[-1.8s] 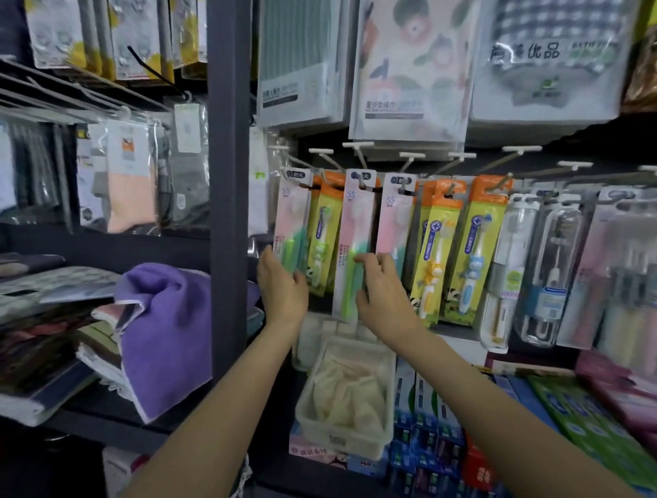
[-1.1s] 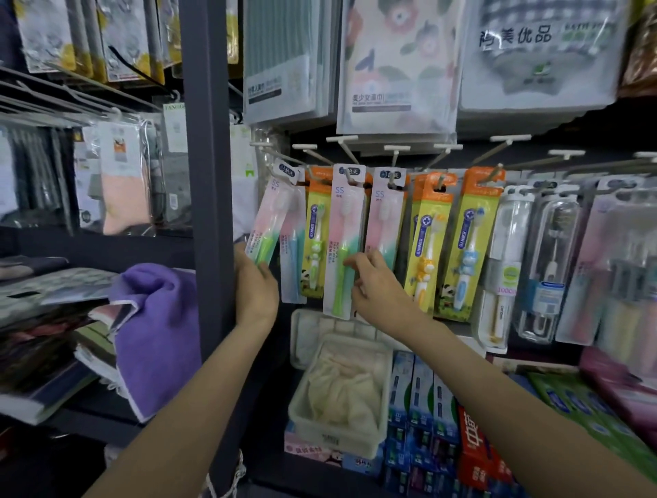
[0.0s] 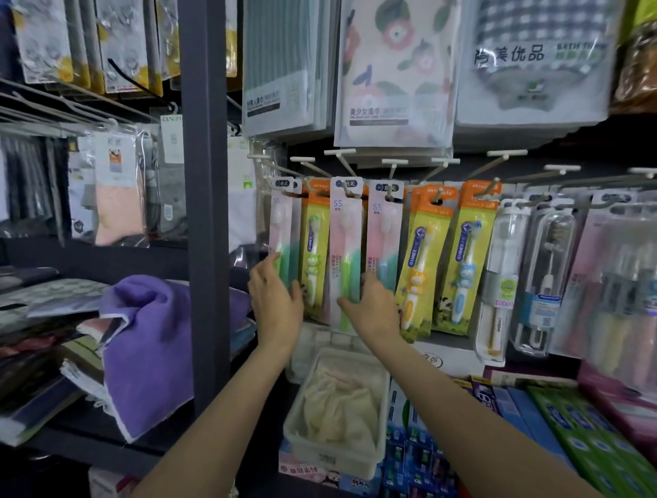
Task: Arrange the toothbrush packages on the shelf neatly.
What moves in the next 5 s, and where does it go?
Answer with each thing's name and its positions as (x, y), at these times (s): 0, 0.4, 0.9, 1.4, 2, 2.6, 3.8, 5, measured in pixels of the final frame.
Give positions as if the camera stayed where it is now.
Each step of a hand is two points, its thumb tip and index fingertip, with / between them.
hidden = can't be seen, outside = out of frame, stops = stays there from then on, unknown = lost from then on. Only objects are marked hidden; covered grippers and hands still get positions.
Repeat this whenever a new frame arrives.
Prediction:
pink package with green toothbrush: (281, 234) (288, 236) (281, 247) stops
pink package with green toothbrush: (346, 252) (369, 246) (330, 232) (358, 259) (345, 236) (344, 241) (322, 219) (328, 227)
yellow package with orange children's toothbrush: (421, 262) (421, 262) (421, 262) (454, 261) (424, 269) (407, 289) (372, 250) (373, 246)
left hand: (290, 280)/(275, 252) (299, 269)/(262, 251) (335, 267)/(320, 246) (331, 299)/(317, 271) (362, 257)/(331, 238) (361, 272)/(327, 247) (304, 267)/(288, 235) (316, 275)/(294, 244)
right hand: (338, 295)/(358, 284) (388, 288)/(395, 262) (419, 301)/(427, 298) (453, 290)/(464, 261) (444, 294)/(425, 252) (428, 308)/(409, 278) (380, 278)/(381, 249) (376, 279)/(384, 254)

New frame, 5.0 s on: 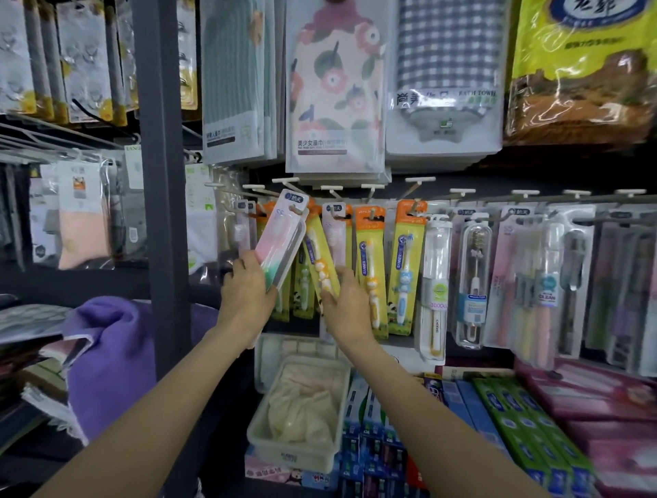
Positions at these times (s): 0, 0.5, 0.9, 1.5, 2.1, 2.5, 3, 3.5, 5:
pink package with green toothbrush: (278, 244) (299, 259) (291, 261) (291, 261) (291, 261) (291, 261) (314, 266) (285, 259) (297, 257)
pink package with blue toothbrush: (338, 252) (338, 252) (342, 268) (329, 266) stops
yellow package with orange children's toothbrush: (320, 259) (318, 227) hidden hidden hidden hidden hidden hidden hidden
yellow package with blue children's toothbrush: (406, 269) (406, 269) (414, 271) (392, 286) (241, 301) (231, 272) (236, 276) (252, 254) (252, 254)
yellow package with blue children's toothbrush: hidden hidden hidden (401, 266) (401, 266) (401, 266) (401, 266) (403, 267) (422, 288)
left hand: (272, 287)/(252, 260) (310, 297)/(282, 258) (341, 306)/(337, 279) (381, 308)/(353, 296) (281, 297)/(271, 309) (226, 307)/(231, 299) (223, 315)/(229, 303) (282, 308)/(293, 280) (314, 300)/(311, 271)
right hand: (326, 288)/(334, 266) (413, 302)/(424, 294) (372, 315)/(383, 296) (384, 312)/(369, 305) (292, 334)/(292, 320) (291, 287)/(293, 270) (280, 296)/(285, 294) (400, 287)/(412, 286) (442, 312)/(443, 292)

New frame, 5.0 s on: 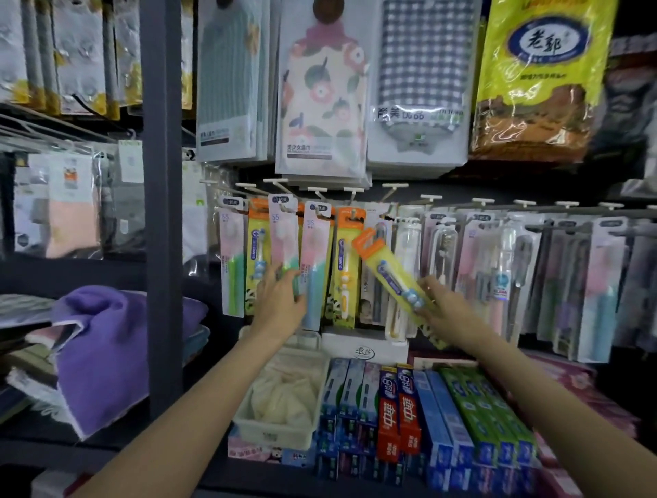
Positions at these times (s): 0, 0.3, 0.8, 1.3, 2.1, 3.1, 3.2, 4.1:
pink package with green toothbrush: (284, 252) (280, 272) (297, 260) (273, 260) (277, 266) stops
yellow package with blue children's toothbrush: (395, 282) (309, 269) (264, 263) (247, 250) (247, 250) hidden hidden hidden
yellow package with orange children's toothbrush: (346, 267) (346, 267) (346, 267) (344, 266) (303, 261) (251, 253) (254, 252) (245, 258)
yellow package with pink children's toothbrush: hidden hidden hidden hidden (345, 242) (350, 263) (351, 265) (345, 259)
left hand: (299, 291)/(296, 265) (258, 288)/(264, 267) (211, 296)/(220, 273) (254, 294)/(267, 272) (257, 313)/(267, 285) (259, 310)/(269, 280) (258, 312)/(270, 282) (239, 310)/(246, 281)
right hand: (412, 304)/(413, 287) (332, 285)/(318, 249) (269, 275)/(274, 251) (335, 281)/(360, 275) (324, 273)/(312, 243) (342, 275)/(357, 275) (349, 275)/(360, 268) (358, 264)/(347, 232)

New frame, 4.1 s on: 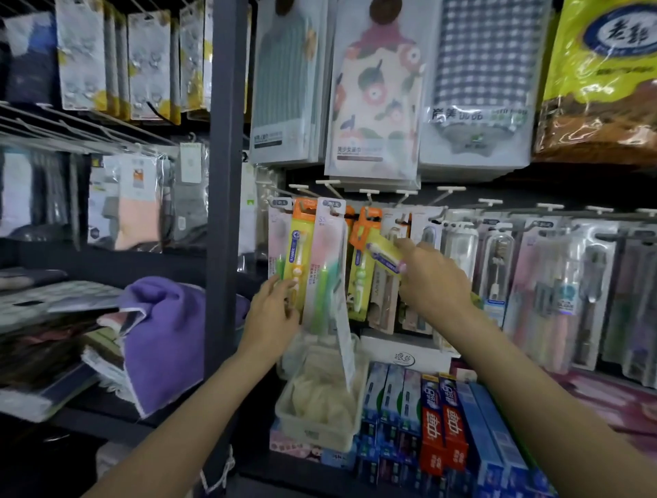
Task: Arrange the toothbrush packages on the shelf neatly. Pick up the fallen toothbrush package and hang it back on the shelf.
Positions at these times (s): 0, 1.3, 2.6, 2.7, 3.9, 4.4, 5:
pink package with blue toothbrush: (344, 339) (344, 339) (344, 339) (344, 339) outside outside (501, 422)
yellow package with orange children's toothbrush: (298, 257) (281, 278) hidden hidden hidden hidden hidden
yellow package with pink children's toothbrush: (395, 262) (317, 247) hidden hidden hidden (304, 260) (304, 260)
left hand: (288, 307)/(295, 280) (267, 310)/(273, 292) unknown
right hand: (409, 267)/(398, 235) (324, 261)/(328, 236) outside outside outside outside/(110, 471) (480, 392)/(488, 377)

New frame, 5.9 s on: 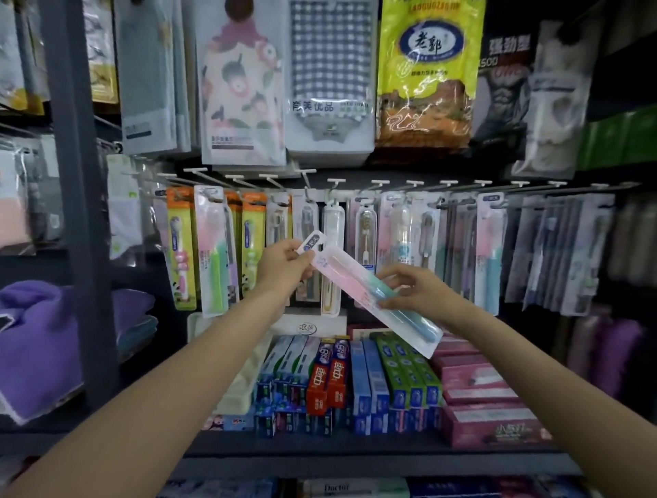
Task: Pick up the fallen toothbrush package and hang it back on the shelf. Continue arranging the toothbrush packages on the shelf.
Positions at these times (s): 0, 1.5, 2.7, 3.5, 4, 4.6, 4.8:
pink package with blue toothbrush: (370, 293) (504, 260) hidden hidden hidden hidden hidden
white package with brown toothbrush: (278, 226) (278, 226) (276, 243) (255, 235) stops
yellow package with orange children's toothbrush: hidden hidden hidden (278, 250) (277, 251) (303, 233) (288, 250)
left hand: (308, 252)/(313, 248) (421, 277)/(416, 254) (212, 282)/(222, 258) (243, 259)/(234, 242) (238, 257)/(231, 237) (242, 261)/(232, 242) (244, 263)/(235, 244)
right hand: (376, 306)/(372, 282) (496, 272)/(505, 263) (269, 270)/(286, 259) (287, 278)/(290, 272) (273, 274)/(282, 265) (317, 255)/(320, 232) (289, 271)/(296, 256)

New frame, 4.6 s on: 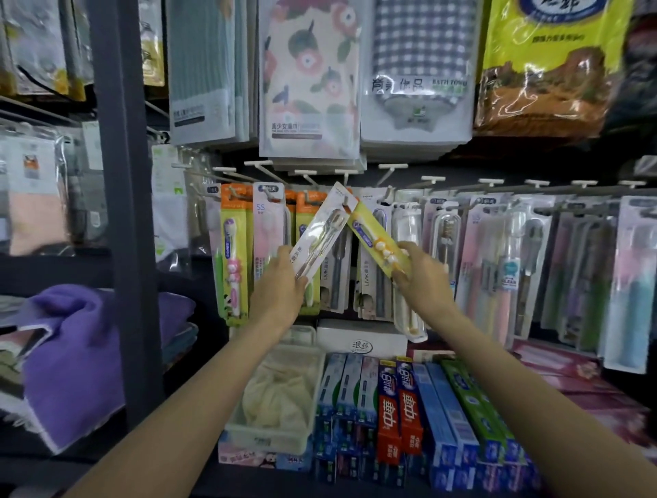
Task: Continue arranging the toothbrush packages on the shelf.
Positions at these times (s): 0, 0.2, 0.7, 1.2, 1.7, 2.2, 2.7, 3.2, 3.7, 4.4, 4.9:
white package with brown toothbrush: (320, 238) (322, 240) (328, 246) (333, 248) (335, 247) (338, 249) (334, 247) (335, 248) (335, 249) (338, 256) (341, 252)
yellow package with orange children's toothbrush: (378, 241) (360, 261) (347, 267) (347, 267) (347, 267) (347, 267) (347, 267) (347, 267) (347, 267) hidden hidden
clear toothbrush case with green label: (409, 269) (409, 269) (409, 269) (402, 269) (424, 263) (445, 243) stops
clear toothbrush case with blue label: (443, 257) (443, 257) (443, 257) (443, 257) (443, 257) (442, 268) (438, 266) (452, 276) (426, 288) (427, 282) (437, 290)
white package with gray-blue toothbrush: (377, 275) (377, 275) (377, 275) (377, 275) (377, 275) (377, 275) (377, 275) (377, 275) (377, 275) (373, 241) (366, 246)
left hand: (305, 273)/(294, 250) (307, 276)/(297, 252) (314, 279)/(303, 260) (323, 286)/(309, 261) (327, 286)/(313, 264) (333, 288)/(313, 263) (325, 288)/(309, 261) (328, 289)/(306, 263) (325, 289)/(313, 266) (391, 259)/(365, 244) (387, 256)/(350, 236)
right hand: (394, 269)/(396, 241) (360, 287)/(367, 268) (412, 295)/(414, 281) (389, 299)/(410, 285) (428, 305)/(448, 272) (443, 288)/(454, 267) (427, 278)/(450, 270) (439, 278)/(471, 263) (410, 305)/(430, 271) (422, 291)/(429, 260) (438, 303)/(442, 268)

